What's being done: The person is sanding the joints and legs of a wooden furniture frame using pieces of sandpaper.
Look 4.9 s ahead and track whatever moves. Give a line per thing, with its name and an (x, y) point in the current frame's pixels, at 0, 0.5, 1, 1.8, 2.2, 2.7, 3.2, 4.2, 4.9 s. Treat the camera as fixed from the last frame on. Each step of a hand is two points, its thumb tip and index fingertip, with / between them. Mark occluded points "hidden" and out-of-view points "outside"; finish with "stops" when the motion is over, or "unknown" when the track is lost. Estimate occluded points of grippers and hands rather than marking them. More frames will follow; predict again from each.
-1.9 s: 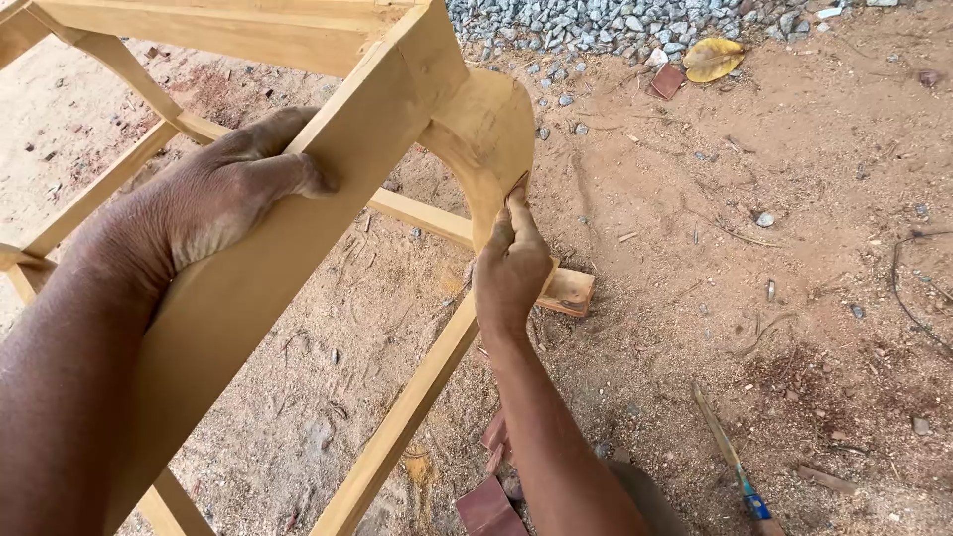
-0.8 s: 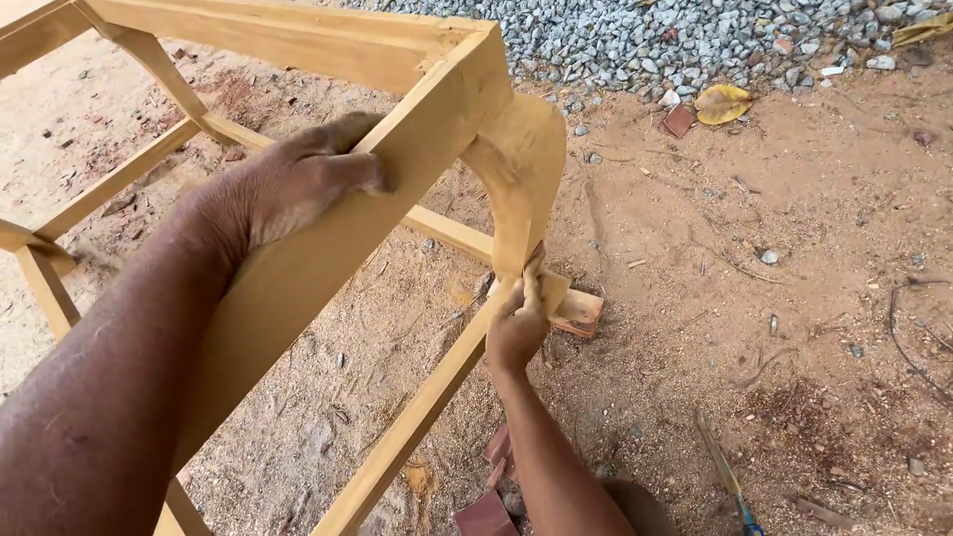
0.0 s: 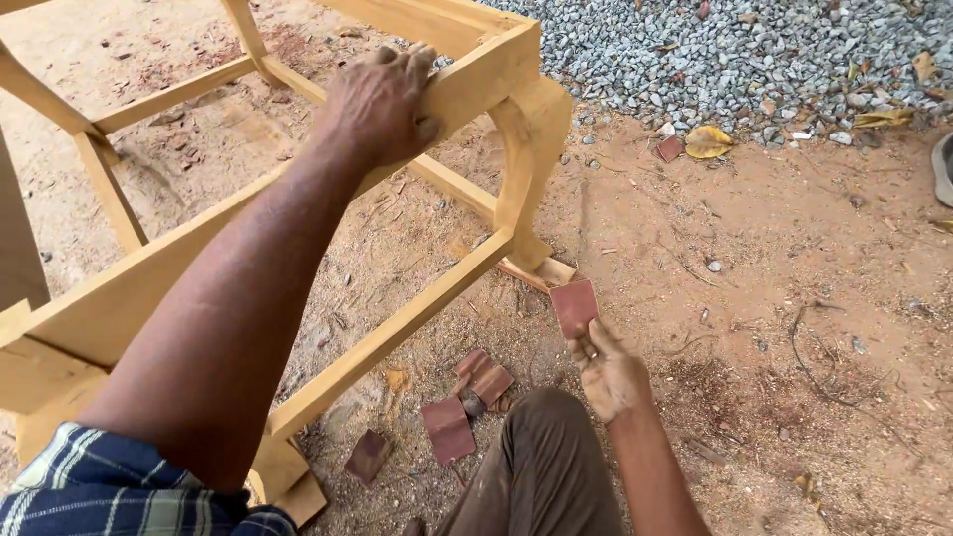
reddish folded sandpaper piece: (575, 308) (484, 473) (453, 535) outside outside outside outside outside (401, 503)
dark dusty sandpaper piece: (368, 456) (368, 456) (368, 456) (368, 456) (368, 471) (386, 500) (419, 496) (441, 526) outside
left hand: (429, 118)/(419, 69) (486, 487)/(476, 465) outside outside outside outside outside outside (375, 527)/(388, 513)
right hand: (593, 323)/(584, 314) (513, 496)/(506, 489) outside/(445, 516) (380, 466)/(348, 437) (398, 482)/(392, 478) (416, 500)/(407, 509) (414, 522)/(405, 489) (438, 529)/(438, 501) (414, 512)/(414, 487)

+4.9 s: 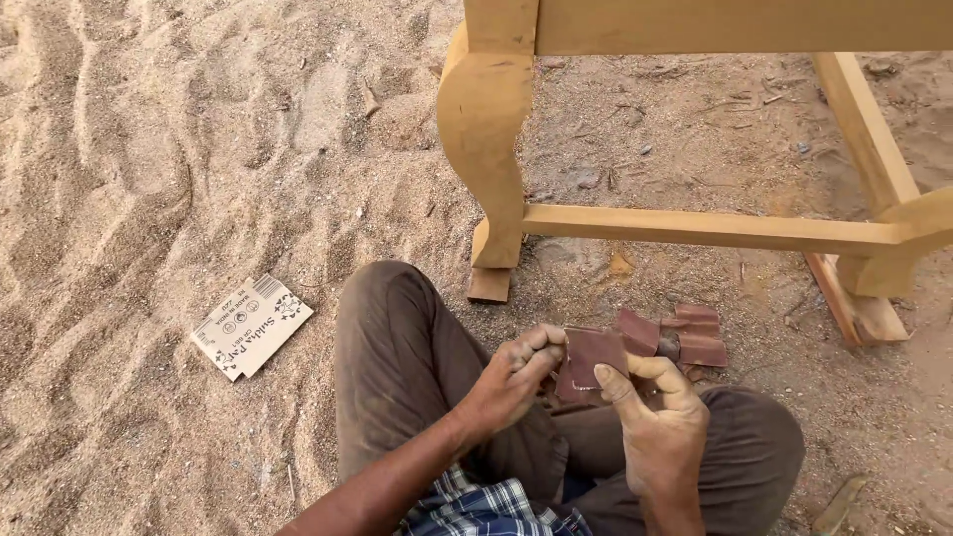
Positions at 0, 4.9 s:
left hand: (561, 352)/(574, 353) (551, 359)/(540, 351)

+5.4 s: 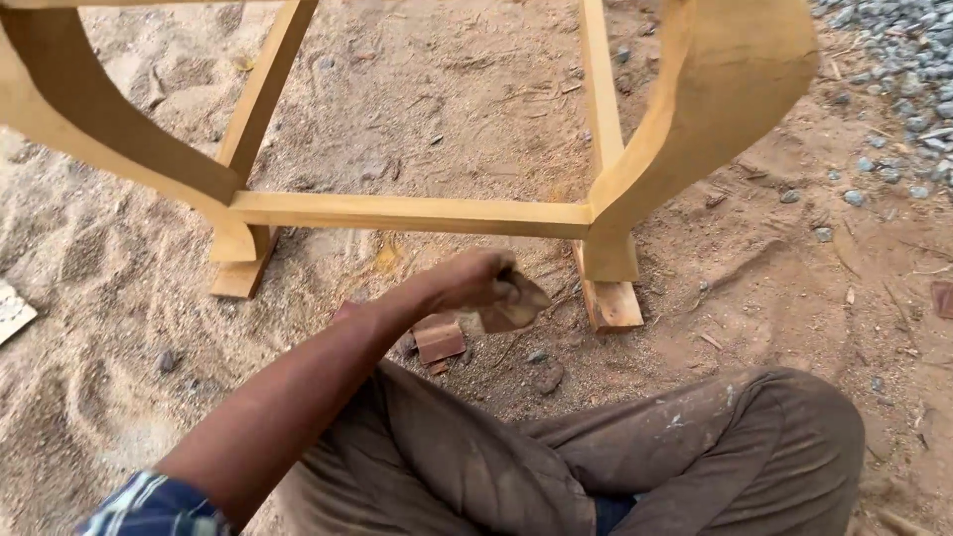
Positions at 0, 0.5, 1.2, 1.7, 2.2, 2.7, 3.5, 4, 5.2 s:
dark dusty sandpaper piece: (514, 302) (538, 278) (568, 256) (550, 300) (598, 290) (617, 249) (617, 232) (637, 215) (634, 206)
left hand: (514, 293)/(512, 292) (523, 267)/(528, 269) (533, 235)/(547, 224) (531, 270)/(536, 261) (576, 295)/(559, 295) (593, 255)/(578, 254) (607, 239)/(574, 180) (616, 224)/(570, 139) (620, 223)/(563, 144)

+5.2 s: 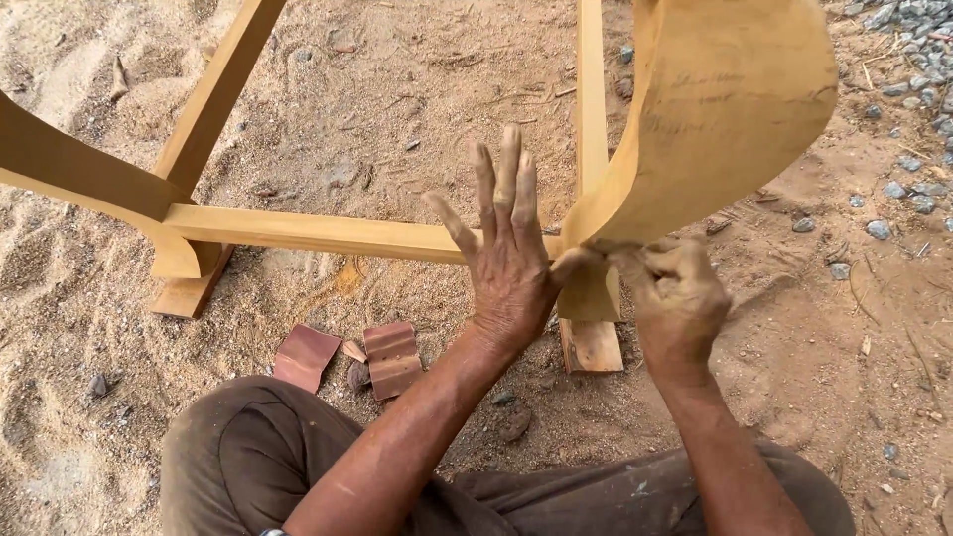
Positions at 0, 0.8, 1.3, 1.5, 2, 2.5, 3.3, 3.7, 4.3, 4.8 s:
dark dusty sandpaper piece: (614, 247) (598, 270) (609, 263) (627, 251) (610, 275) (624, 258) (620, 254) (615, 250) (606, 277) (611, 254)
left hand: (598, 263)/(524, 177) (587, 267)/(532, 192) (591, 259)/(539, 178) (602, 260)/(540, 178) (561, 250)/(539, 191) (600, 253)/(574, 177) (625, 267)/(539, 166) (610, 263)/(538, 161) (585, 285)/(527, 203) (584, 255)/(511, 173)
right hand: (615, 257)/(644, 266) (614, 262)/(639, 268) (616, 269)/(646, 272) (627, 256)/(657, 258) (611, 277)/(642, 283) (625, 267)/(652, 263) (627, 260)/(655, 273) (627, 256)/(655, 269) (610, 275)/(642, 292) (606, 265)/(634, 283)

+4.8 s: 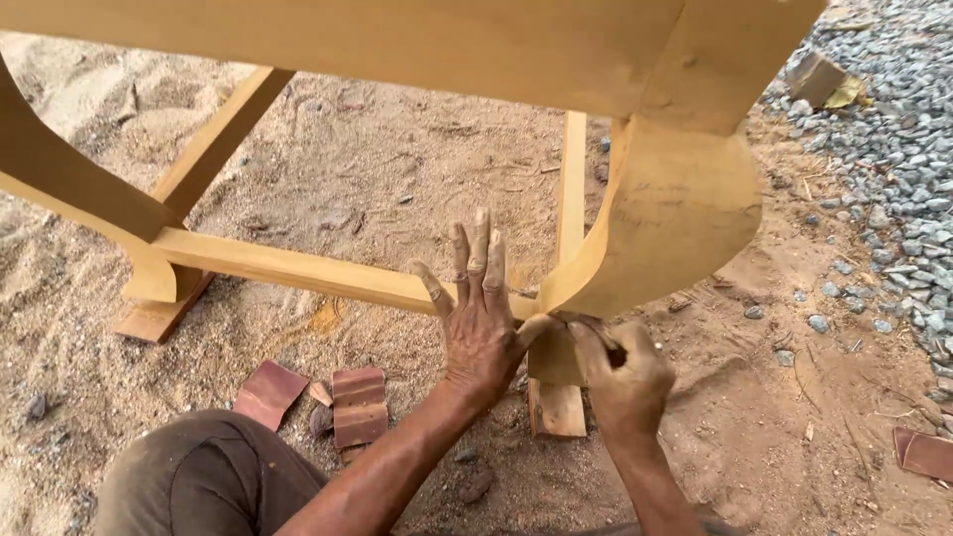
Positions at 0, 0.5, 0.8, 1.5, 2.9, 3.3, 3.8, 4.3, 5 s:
dark dusty sandpaper piece: (584, 322) (616, 309) (592, 318) (584, 330) (676, 356) (666, 361) (601, 374) hidden hidden
left hand: (559, 319)/(498, 238) (591, 307)/(515, 216) (571, 319)/(501, 232) (560, 336)/(493, 257) (577, 465)/(568, 370) (563, 467)/(555, 366) (465, 305)/(436, 259) (433, 332)/(402, 288) (435, 335)/(406, 288)
right hand: (578, 331)/(603, 351) (609, 321)/(625, 340) (586, 324)/(610, 347) (585, 332)/(610, 356) (668, 365)/(681, 371) (667, 372)/(684, 372) (599, 381)/(611, 362) (541, 381)/(551, 369) (541, 389)/(538, 385)

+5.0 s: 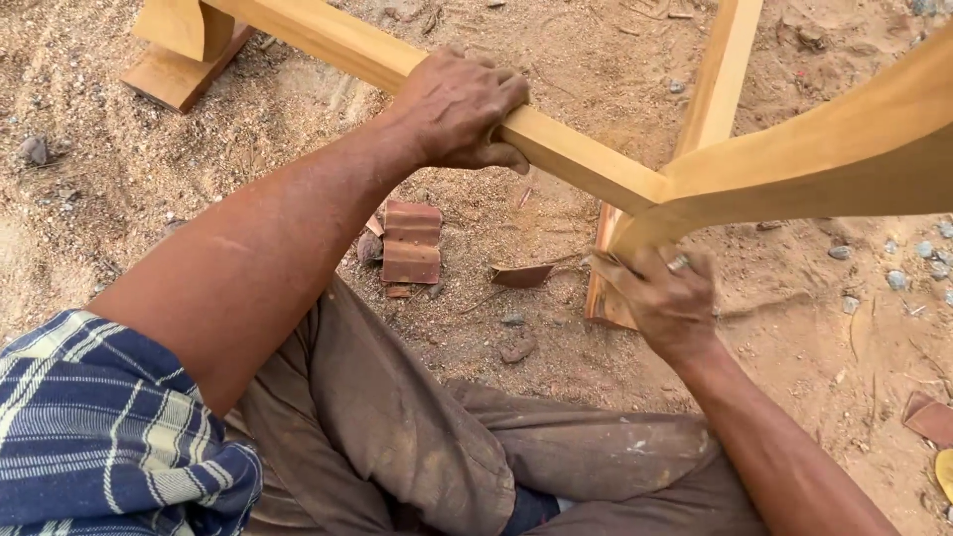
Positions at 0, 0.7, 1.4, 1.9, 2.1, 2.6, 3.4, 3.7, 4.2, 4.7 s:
dark dusty sandpaper piece: hidden hidden (632, 248) (686, 269) (643, 252) (661, 266) (692, 266) (709, 259) (653, 249) (663, 249)
right hand: (614, 266)/(611, 261) (620, 264)/(604, 255) (633, 261)/(620, 253) (662, 275)/(655, 270) (647, 260)/(638, 262) (654, 274)/(645, 273) (667, 273)/(663, 273) (685, 280)/(689, 275) (643, 267)/(643, 267) (648, 257)/(649, 262)

